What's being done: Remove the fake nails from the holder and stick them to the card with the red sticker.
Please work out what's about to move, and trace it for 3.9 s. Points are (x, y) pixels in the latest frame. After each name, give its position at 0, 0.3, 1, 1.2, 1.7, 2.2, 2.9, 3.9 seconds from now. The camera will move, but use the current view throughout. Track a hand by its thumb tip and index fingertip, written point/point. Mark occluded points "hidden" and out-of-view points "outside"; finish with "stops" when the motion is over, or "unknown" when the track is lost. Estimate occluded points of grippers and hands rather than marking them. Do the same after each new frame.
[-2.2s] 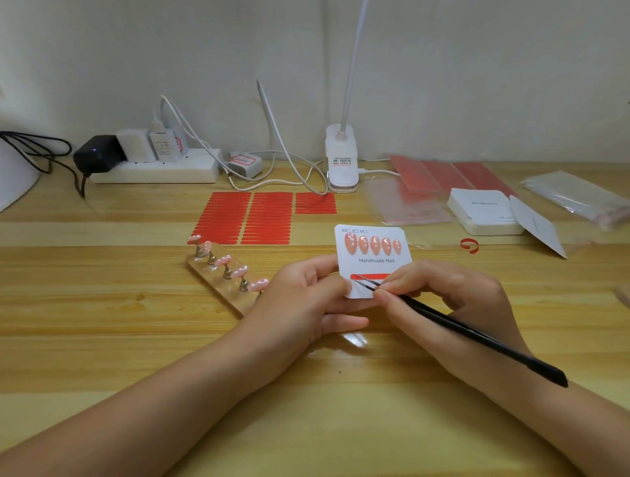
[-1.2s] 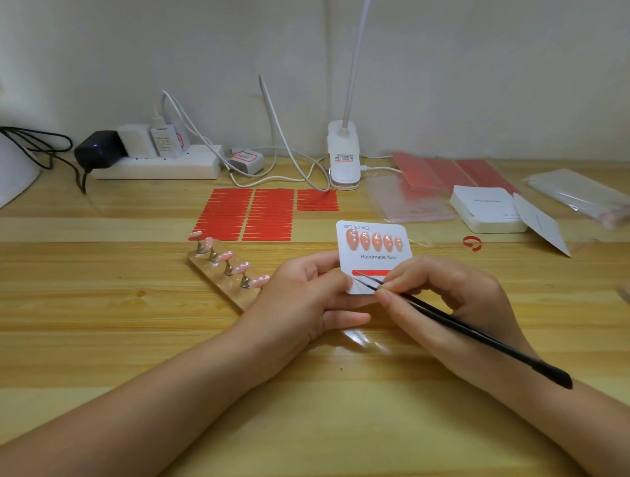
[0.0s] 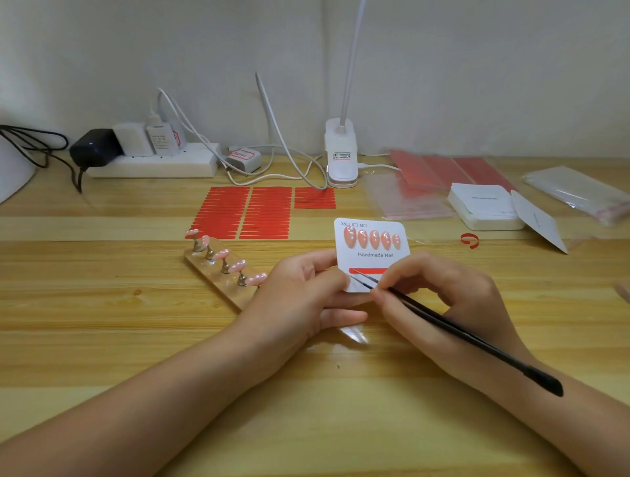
right hand: (374, 291)/(378, 287) (375, 286)/(376, 288) (377, 289)/(377, 285) (378, 289)/(376, 285) (385, 284)/(376, 287) (372, 288)/(377, 287) (384, 284)/(375, 290) (379, 288)/(382, 290)

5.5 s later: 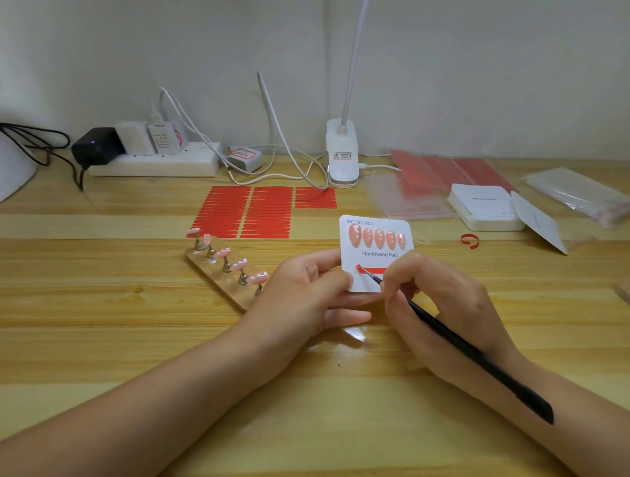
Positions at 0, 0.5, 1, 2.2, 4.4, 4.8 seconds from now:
white nail display card: (377, 254) (372, 250) (370, 245) (376, 263) (381, 315) (366, 309)
black tweezers: hidden (470, 331) (504, 312) (559, 251) (466, 311) (431, 299)
red tape backing strip: hidden (373, 265) (388, 252) (462, 221) (502, 259) (502, 259)
wooden nail holder: (226, 274) (226, 274) (226, 274) (226, 274) (264, 247) (334, 244)
left hand: (353, 276)/(389, 259) (350, 272)/(380, 254) (345, 269)/(371, 248) (348, 281)/(382, 254) (267, 265)/(269, 230) (341, 256)/(324, 227)

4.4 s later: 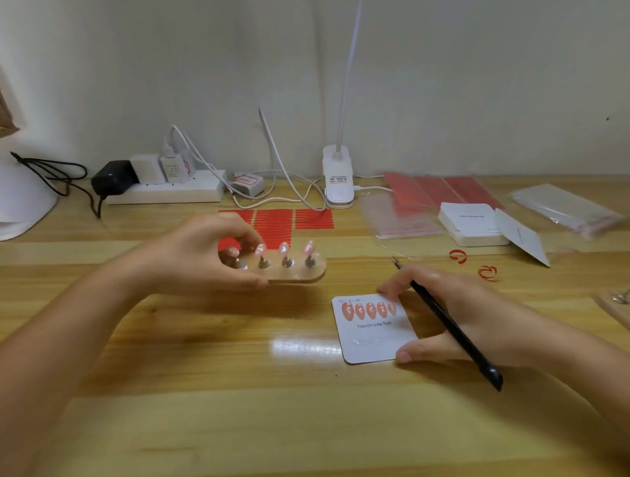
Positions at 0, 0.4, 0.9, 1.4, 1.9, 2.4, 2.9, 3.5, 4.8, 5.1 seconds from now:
white nail display card: (374, 328) (361, 323) (352, 316) stops
black tweezers: (447, 322) (417, 311) (411, 310) (415, 316) (457, 272) (369, 282) (372, 289) (369, 272) (381, 267) (370, 283)
wooden nail holder: (266, 269) (326, 265) (348, 265) (346, 264) (315, 267) stops
left hand: (270, 284)/(270, 252) (336, 274)/(321, 247) (355, 272)/(337, 242) (328, 270)/(315, 246) (314, 259)/(316, 254) (314, 258)/(316, 255) (314, 259)/(314, 256) (315, 260)/(312, 260) stops
right hand: (382, 366)/(375, 293) (372, 364)/(387, 279) (365, 361)/(387, 282) (375, 325)/(391, 282) (390, 240)/(374, 235) (314, 267)/(314, 237) (322, 269)/(315, 250) (313, 260)/(305, 243) (324, 250)/(318, 245) (317, 265)/(311, 260)

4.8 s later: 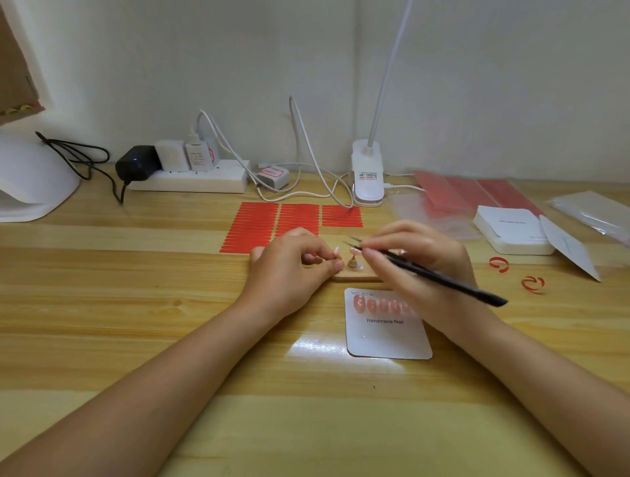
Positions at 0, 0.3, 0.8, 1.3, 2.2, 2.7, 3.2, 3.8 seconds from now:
black tweezers: (426, 272) (411, 289) (409, 280) (413, 267) (402, 244) (374, 246) (376, 253) (379, 247)
right hand: (362, 251)/(357, 245) (354, 266)/(347, 261) (351, 255)/(346, 249) (354, 247)/(346, 243) (344, 225)/(358, 233) (323, 252)/(344, 241) (328, 258)/(344, 243) (332, 242)/(350, 237)

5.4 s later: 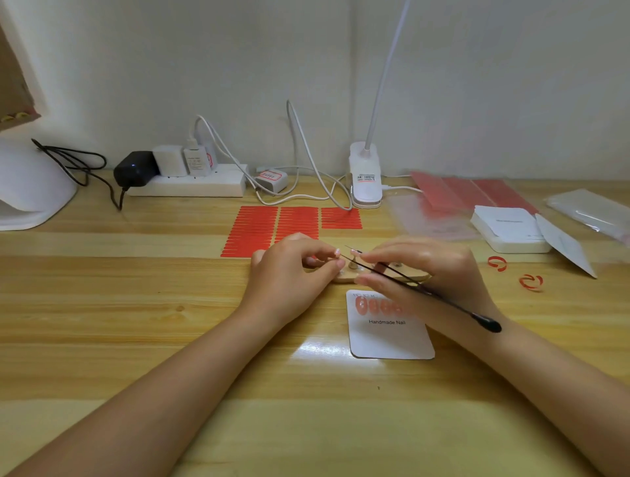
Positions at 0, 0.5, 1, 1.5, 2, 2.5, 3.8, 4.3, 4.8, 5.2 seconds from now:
black tweezers: hidden hidden (409, 278) (410, 274) (442, 244) (463, 245) hidden hidden (588, 377) (529, 340)
small pink fake nail: (338, 253) (338, 253) (338, 251) (340, 249) (360, 221) (364, 236) hidden hidden (431, 344) (431, 344)
left hand: (345, 257)/(349, 254) (345, 257)/(349, 256) (344, 259)/(346, 257) (345, 260)/(348, 259) (345, 260)/(350, 260) (364, 250)/(350, 249) (410, 347)/(406, 299) (412, 350)/(413, 293) (414, 350)/(414, 291) (411, 350)/(413, 280)

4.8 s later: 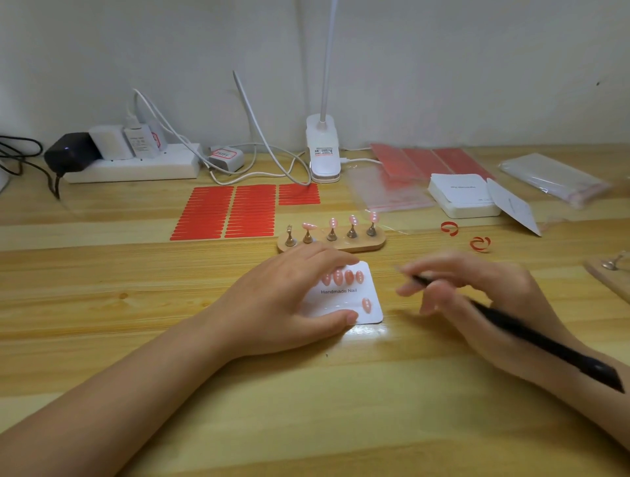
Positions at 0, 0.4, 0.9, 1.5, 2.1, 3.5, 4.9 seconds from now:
black tweezers: (508, 324) (462, 295) (494, 279) (466, 297) (463, 295) (469, 316) (468, 348)
left hand: (358, 315)/(363, 260) (358, 316)/(362, 249) (352, 312)/(363, 245) (345, 310)/(359, 244) (346, 311)/(358, 243) (347, 312)/(362, 243) (375, 318)/(349, 280)
right hand: (422, 273)/(394, 274) (372, 292)/(386, 267) (439, 239)/(378, 277) (396, 307)/(391, 310) (399, 312)/(391, 313) (386, 307)/(379, 312) (386, 301)/(399, 307)

